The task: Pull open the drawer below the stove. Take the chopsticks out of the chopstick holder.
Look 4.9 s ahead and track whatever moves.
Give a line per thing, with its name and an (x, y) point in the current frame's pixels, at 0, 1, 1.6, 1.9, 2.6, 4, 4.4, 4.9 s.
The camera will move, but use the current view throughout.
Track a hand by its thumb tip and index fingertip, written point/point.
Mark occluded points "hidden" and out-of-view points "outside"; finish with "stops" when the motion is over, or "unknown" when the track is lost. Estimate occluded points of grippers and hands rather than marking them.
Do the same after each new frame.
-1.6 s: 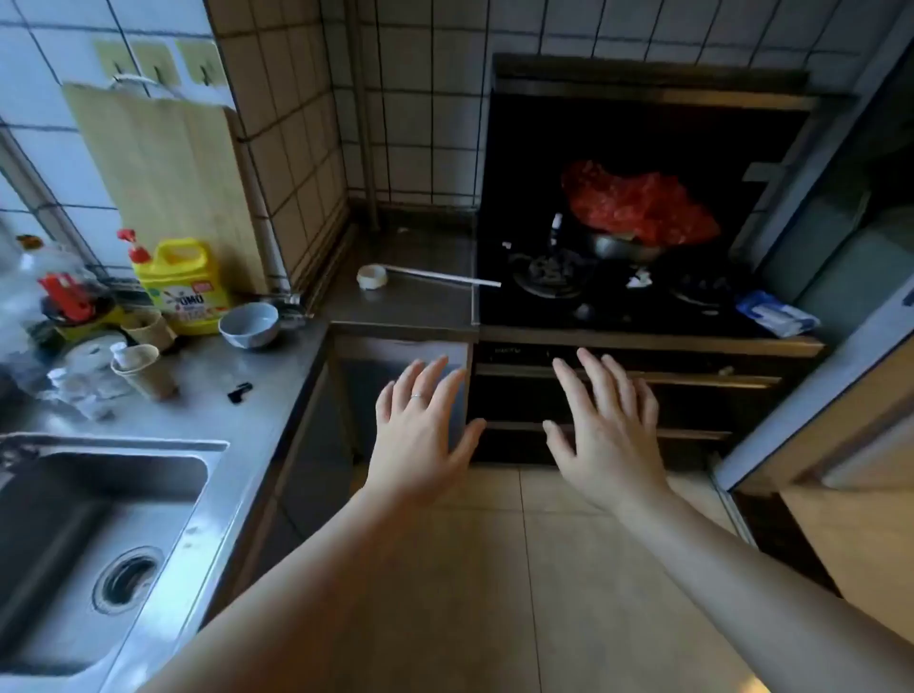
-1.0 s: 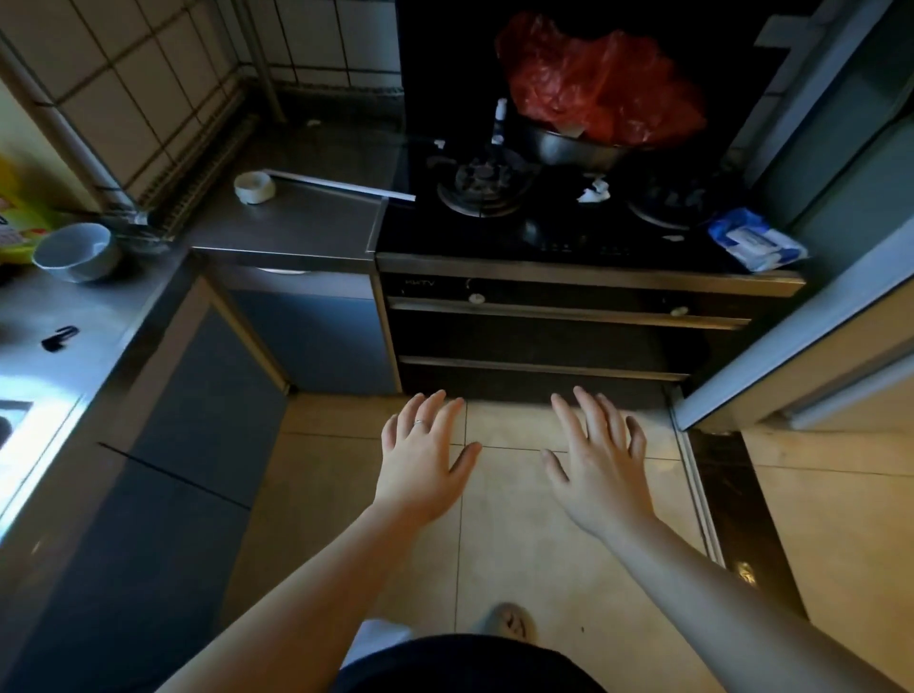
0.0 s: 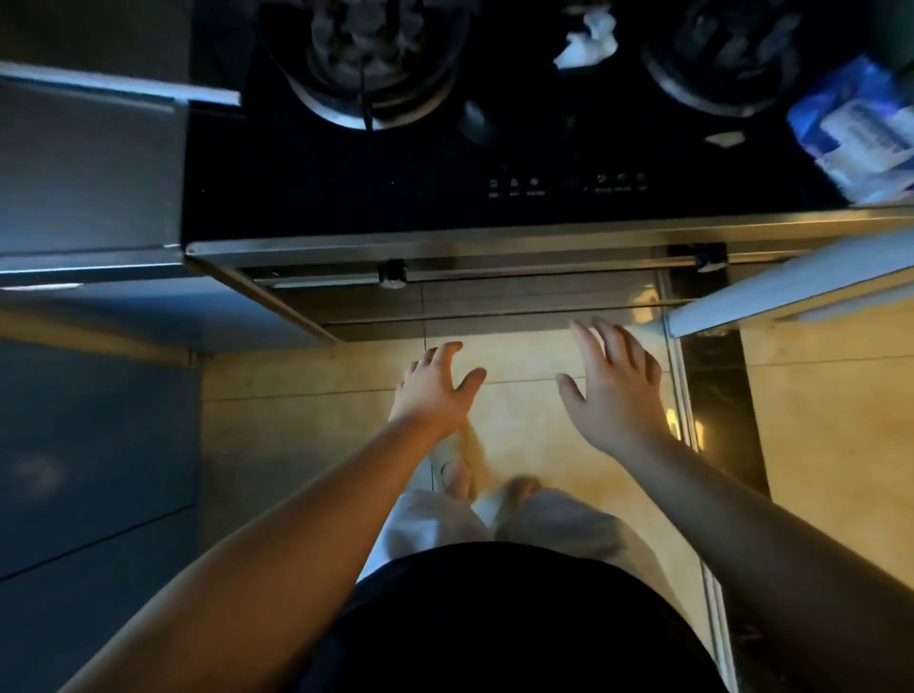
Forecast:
metal drawer with black front: (493, 286) (500, 274) (508, 272) (511, 276) (541, 334) (537, 406) (537, 406) hidden
left hand: (480, 368)/(459, 342) (468, 280)/(468, 273) (473, 281)/(474, 279) (469, 300)/(475, 298) (484, 419)/(487, 409) (389, 528)/(318, 502) outside outside
right hand: (560, 374)/(576, 321) (544, 286)/(536, 265) (555, 292)/(544, 272) (556, 309)/(544, 288) (573, 422)/(554, 398) (414, 485)/(362, 434) outside outside

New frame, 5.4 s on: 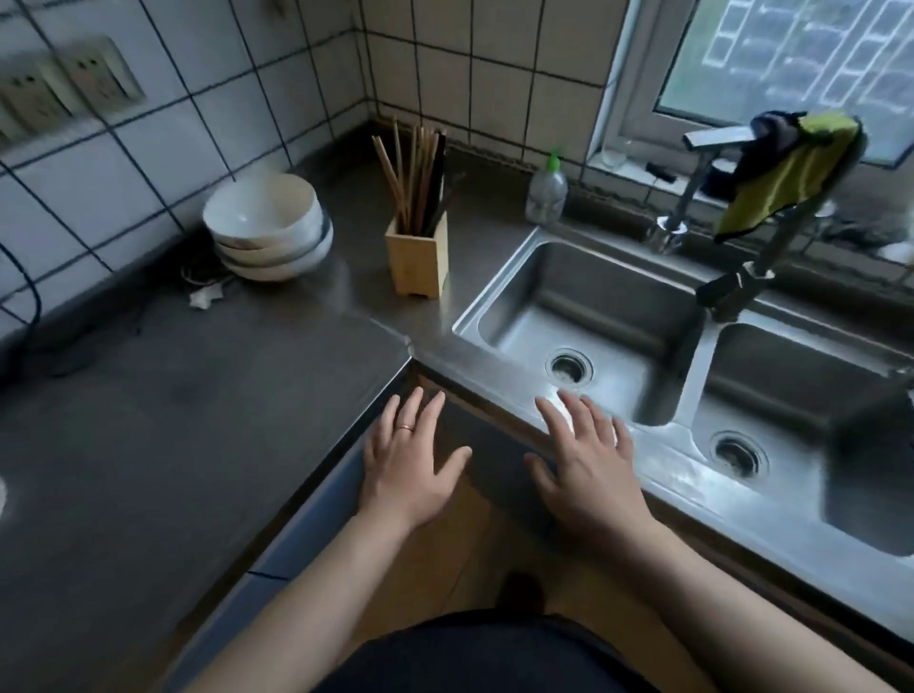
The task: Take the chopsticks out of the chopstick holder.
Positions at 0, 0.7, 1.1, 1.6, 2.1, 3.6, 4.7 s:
small bunch of orange and wooden chopsticks: (391, 179) (391, 179) (396, 182) (406, 181) (407, 178) (373, 68) outside
bunch of black, red and teal chopsticks: (431, 186) (431, 186) (443, 187) (448, 179) (452, 179) (530, 98) outside
left hand: (464, 446)/(438, 391) (409, 219)/(377, 196) (419, 198)/(405, 184) (423, 196)/(426, 190) (418, 183)/(424, 191) (387, 63)/(396, 49) outside
right hand: (530, 453)/(542, 399) (448, 229)/(474, 187) (431, 188)/(455, 190) (432, 179)/(429, 176) (441, 174)/(429, 177) (554, 55)/(545, 43) outside

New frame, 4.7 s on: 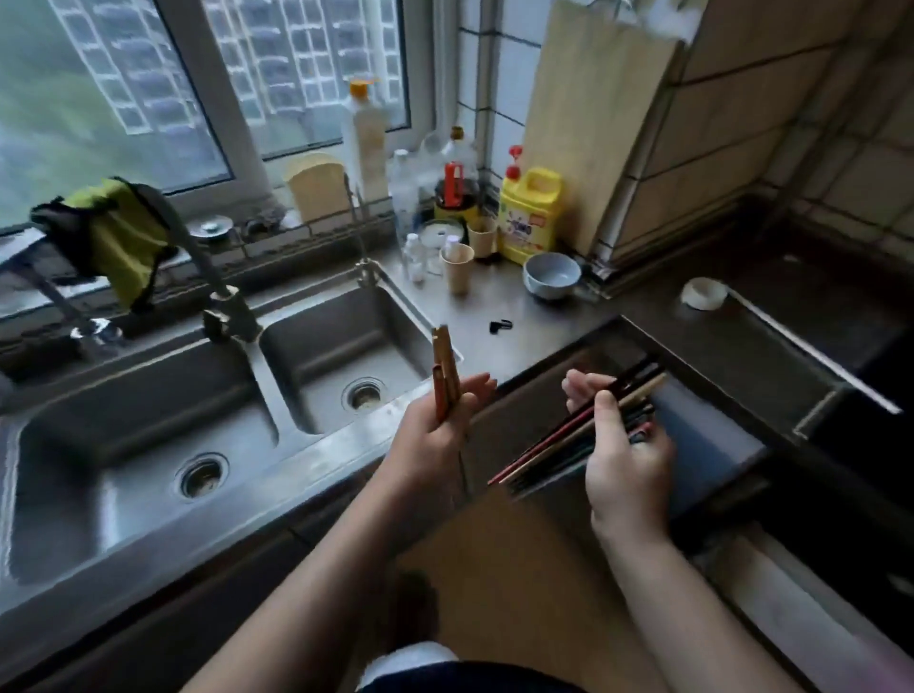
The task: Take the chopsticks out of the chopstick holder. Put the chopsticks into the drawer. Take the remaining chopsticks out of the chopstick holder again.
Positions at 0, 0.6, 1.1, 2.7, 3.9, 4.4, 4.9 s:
small bunch of orange and wooden chopsticks: (447, 393) (845, 447) outside (803, 650) outside hidden hidden
bunch of black, red and teal chopsticks: (583, 429) outside outside (839, 692) outside hidden hidden
left hand: (473, 399)/(493, 381) (868, 458)/(893, 463) outside (806, 654)/(784, 644) outside (815, 656)/(754, 575) (468, 658)/(417, 593)
right hand: (601, 394)/(579, 378) outside outside outside outside (904, 682)/(881, 609) (550, 633)/(524, 563)

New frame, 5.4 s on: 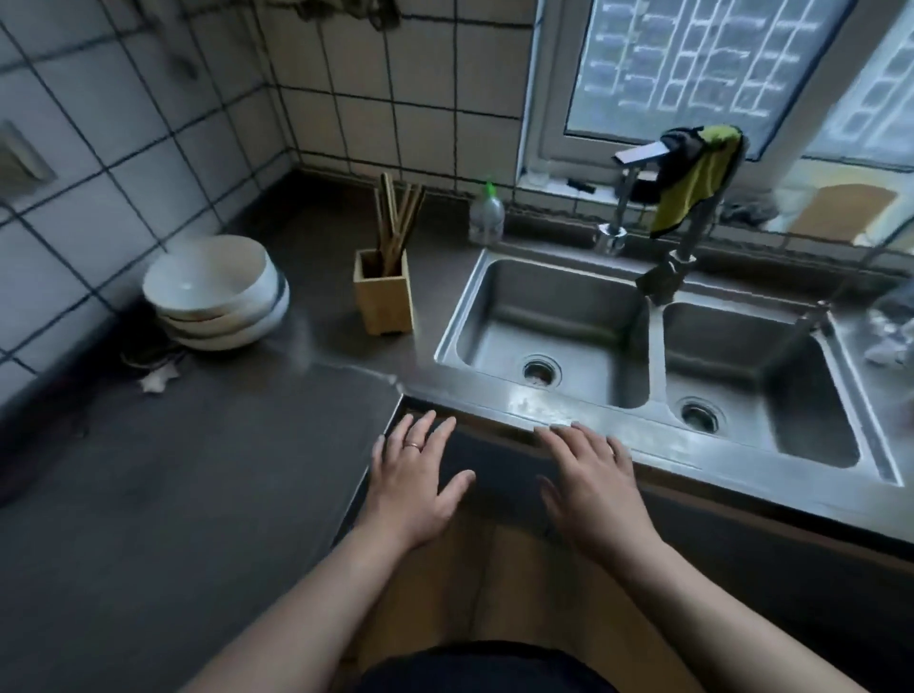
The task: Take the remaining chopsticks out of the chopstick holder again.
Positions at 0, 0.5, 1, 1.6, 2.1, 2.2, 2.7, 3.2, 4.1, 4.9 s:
small bunch of mostly wooden chopsticks: (386, 221) (386, 221) (386, 221) (374, 216) (357, 209) (356, 206) (330, 168) (343, 164) (612, 427) outside
thick bunch of wooden chopsticks: (404, 229) (404, 229) (404, 229) (398, 222) (410, 231) (408, 229) (428, 183) (490, 169) (747, 533) hidden
left hand: (468, 468)/(449, 414) (387, 346)/(363, 316) (383, 240)/(362, 220) (384, 228)/(388, 225) (362, 222)/(373, 219) (361, 218)/(372, 215) (339, 178)/(350, 171) (351, 162)/(368, 152) (611, 439)/(626, 445) outside
right hand: (538, 479)/(539, 426) (442, 342)/(440, 306) (399, 234)/(424, 216) (383, 201)/(385, 208) (398, 209)/(389, 211) (401, 201)/(389, 202) (433, 138)/(418, 139) (501, 114)/(482, 109) (795, 495)/(769, 470) unknown

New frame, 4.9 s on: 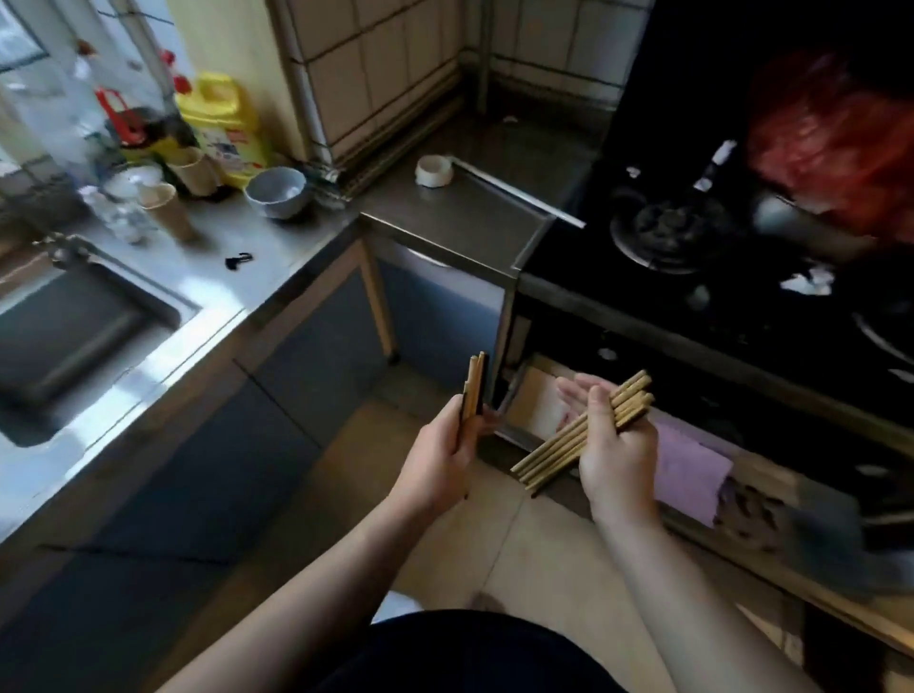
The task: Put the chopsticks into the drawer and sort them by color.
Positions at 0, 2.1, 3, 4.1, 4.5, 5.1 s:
small bunch of mostly wooden chopsticks: (471, 407) (582, 424) (571, 420) (582, 426) (584, 428) (589, 430)
thick bunch of wooden chopsticks: (583, 433) (599, 441) (623, 455) (638, 448) (632, 450) (625, 446)
left hand: (480, 415)/(494, 415) (578, 434)/(572, 421) (566, 432)/(567, 436) (575, 445)/(571, 444) (575, 447)/(573, 444) (581, 448)/(575, 450)
right hand: (597, 391)/(575, 381) (616, 451)/(619, 448) (616, 461)/(620, 465) (635, 449)/(636, 461) (620, 445)/(622, 454) (612, 443)/(611, 451)

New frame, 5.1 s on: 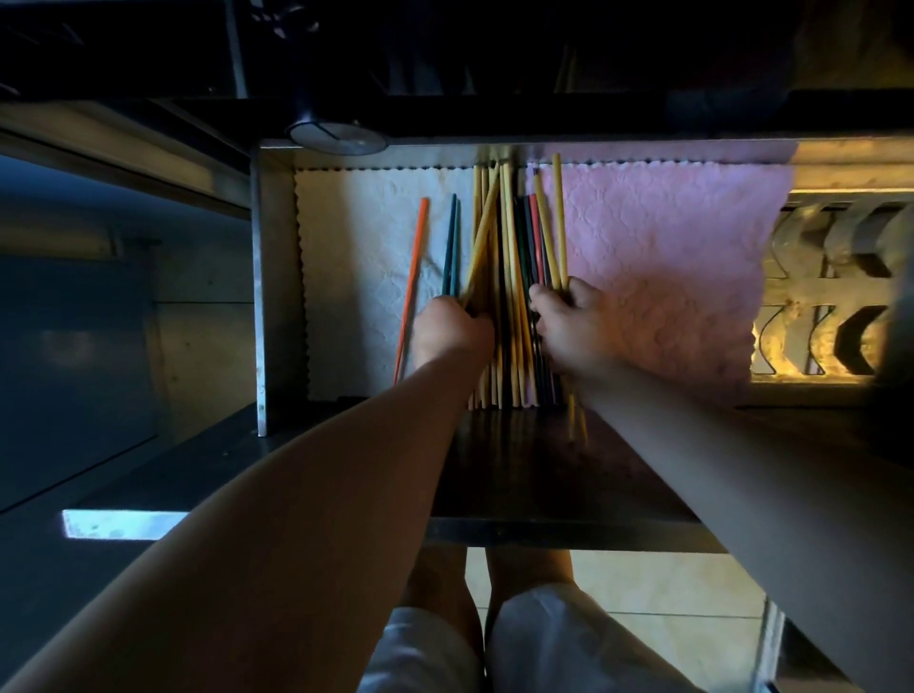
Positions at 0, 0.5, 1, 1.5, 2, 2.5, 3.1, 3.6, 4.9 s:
small bunch of mostly wooden chopsticks: (477, 272) (420, 280) (411, 281) (397, 282) (396, 284) (393, 283) (465, 280) (446, 285) (484, 261)
thick bunch of wooden chopsticks: (560, 279) (508, 277) (499, 276) (491, 274) (485, 274) (479, 270) (556, 272) (545, 274) (620, 268)
left hand: (475, 316)/(468, 320) (420, 305)/(433, 316) (427, 303)/(430, 319) (407, 304)/(412, 319) (407, 302)/(410, 317) (405, 307)/(406, 324) (480, 311)/(463, 318) (456, 310)/(464, 321) (538, 297)/(519, 310)
right hand: (532, 284)/(534, 306) (486, 287)/(492, 305) (480, 297)/(501, 286) (469, 288)/(485, 295) (463, 285)/(482, 295) (465, 279)/(482, 290) (526, 272)/(529, 304) (523, 293)/(532, 301) (604, 290)/(619, 317)

